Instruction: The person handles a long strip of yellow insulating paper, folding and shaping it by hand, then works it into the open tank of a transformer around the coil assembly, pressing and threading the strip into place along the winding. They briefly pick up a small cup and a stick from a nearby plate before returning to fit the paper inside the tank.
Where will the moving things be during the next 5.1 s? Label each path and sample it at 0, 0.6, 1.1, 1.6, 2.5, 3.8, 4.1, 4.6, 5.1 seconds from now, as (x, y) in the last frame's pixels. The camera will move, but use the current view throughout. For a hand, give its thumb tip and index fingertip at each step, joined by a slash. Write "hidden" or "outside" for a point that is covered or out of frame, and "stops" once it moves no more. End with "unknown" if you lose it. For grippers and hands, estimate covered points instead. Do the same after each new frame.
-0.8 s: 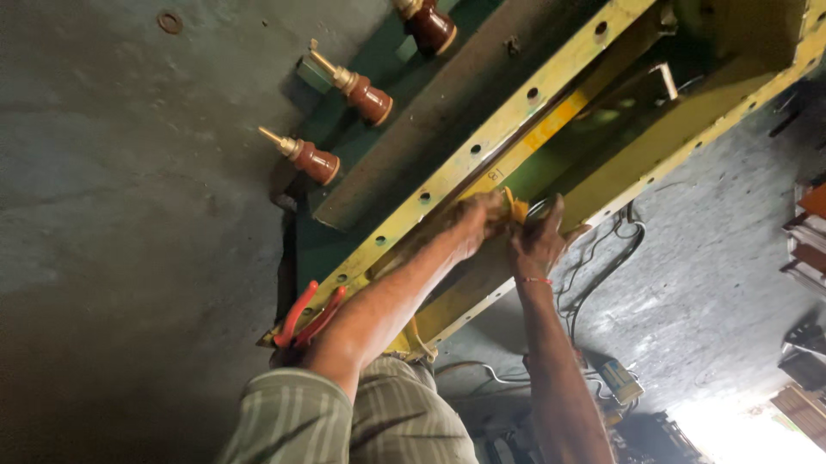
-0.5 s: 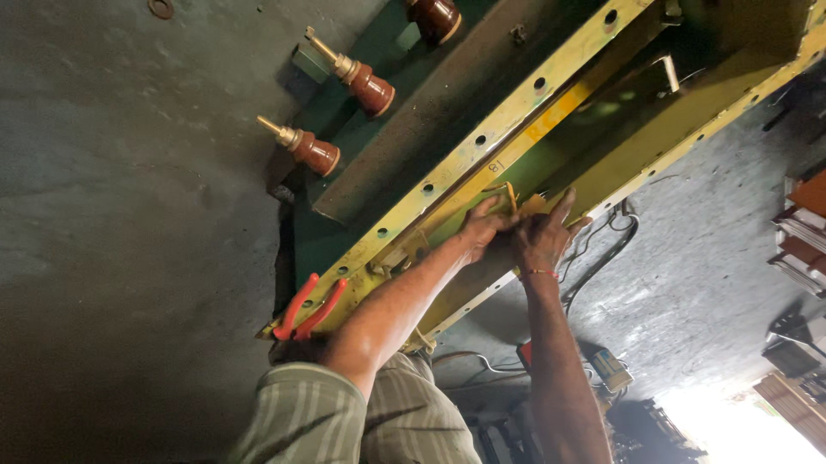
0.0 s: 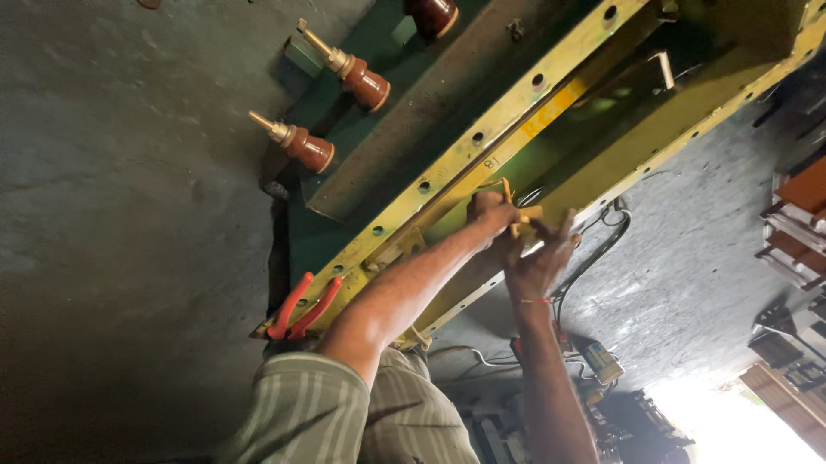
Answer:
yellow insulating paper strip: (527, 217) (521, 213) (504, 214) (502, 216) (496, 205) (486, 206) stops
left hand: (517, 214)/(514, 213) (520, 208)/(507, 205) (508, 205)/(512, 218) (505, 212)/(496, 213) (488, 182)/(479, 187) (473, 176)/(477, 173) (477, 183)/(485, 168) (475, 179)/(469, 167) (477, 176)/(482, 179)
right hand: (524, 231)/(574, 210) (505, 232)/(547, 203) (493, 225)/(543, 187) (504, 232)/(538, 188) (492, 220)/(508, 191) (485, 239)/(498, 207) (470, 242)/(486, 204) (472, 249)/(497, 210) (469, 251)/(491, 215)

